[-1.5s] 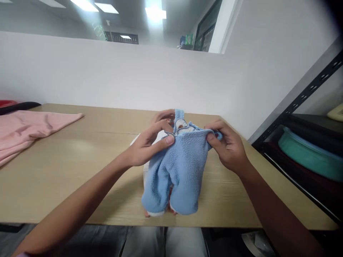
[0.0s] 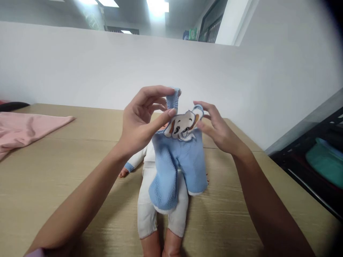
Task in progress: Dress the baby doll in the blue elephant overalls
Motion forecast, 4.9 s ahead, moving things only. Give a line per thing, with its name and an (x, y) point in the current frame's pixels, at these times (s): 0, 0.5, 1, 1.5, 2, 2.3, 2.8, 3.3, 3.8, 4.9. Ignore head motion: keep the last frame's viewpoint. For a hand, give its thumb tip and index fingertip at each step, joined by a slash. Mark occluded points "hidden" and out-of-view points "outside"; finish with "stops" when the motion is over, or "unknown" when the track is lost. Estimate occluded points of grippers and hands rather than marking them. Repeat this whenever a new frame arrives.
blue elephant overalls: (179, 157) (180, 160) (176, 163) (177, 167) (174, 170) (181, 173) (178, 171) (190, 212) (173, 256) (165, 255)
left hand: (178, 116)/(171, 95) (178, 132)/(173, 126) (184, 148)/(175, 136) (177, 154)/(176, 136) (177, 154)/(173, 150) (171, 144)/(174, 143) (143, 198)/(153, 176) (166, 216)/(163, 206) (161, 253)/(159, 227) (149, 236)/(151, 237)
right hand: (195, 124)/(194, 105) (194, 134)/(204, 131) (195, 131)/(199, 126) (186, 166)/(182, 151) (186, 179)/(170, 152) (190, 173)/(170, 151) (183, 164)/(167, 145) (221, 234)/(173, 187) (182, 255)/(177, 234) (165, 241)/(159, 218)

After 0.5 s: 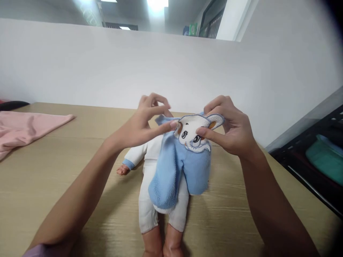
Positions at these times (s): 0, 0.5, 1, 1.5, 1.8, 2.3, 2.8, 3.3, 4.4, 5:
blue elephant overalls: (180, 157) (177, 160) (177, 164) (174, 167) (181, 170) (178, 167) (189, 202) (174, 243) (167, 245) (162, 217)
left hand: (178, 129)/(172, 124) (185, 145)/(175, 133) (177, 151)/(176, 134) (177, 151)/(173, 147) (171, 141)/(174, 141) (143, 194)/(153, 172) (167, 211)/(163, 202) (162, 247)/(160, 223) (150, 231)/(152, 232) (141, 206)/(142, 196)
right hand: (194, 131)/(204, 128) (195, 128)/(199, 123) (186, 163)/(182, 148) (186, 176)/(170, 149) (190, 169)/(170, 148) (184, 161)/(167, 142) (221, 228)/(173, 184) (183, 248)/(178, 229) (165, 236)/(160, 214) (165, 216)/(159, 207)

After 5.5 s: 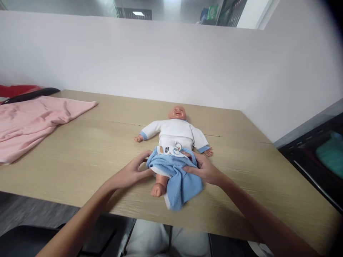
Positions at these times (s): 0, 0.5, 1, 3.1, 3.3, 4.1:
blue elephant overalls: (176, 173) (185, 174) (184, 176) (188, 166) (186, 163) (190, 186)
left hand: (157, 167)/(161, 157) (181, 157)/(180, 142) (188, 164)/(192, 153) (183, 168)/(193, 167) (185, 166)/(193, 164) (187, 181)/(190, 169)
right hand: (183, 167)/(179, 156) (196, 165)/(197, 160) (193, 179)/(194, 178) (200, 160)/(192, 165) unknown

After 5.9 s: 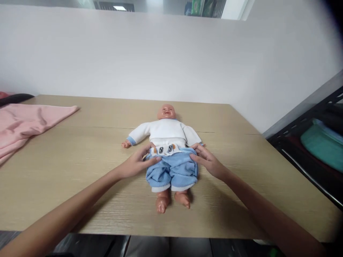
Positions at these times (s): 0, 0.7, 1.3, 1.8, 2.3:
blue elephant overalls: (172, 168) (170, 169) (169, 157) (168, 160) (167, 164)
right hand: (191, 155)/(190, 155) (186, 154)/(183, 153) (182, 133)/(185, 137) (185, 142)/(184, 142) (187, 154)/(183, 144)

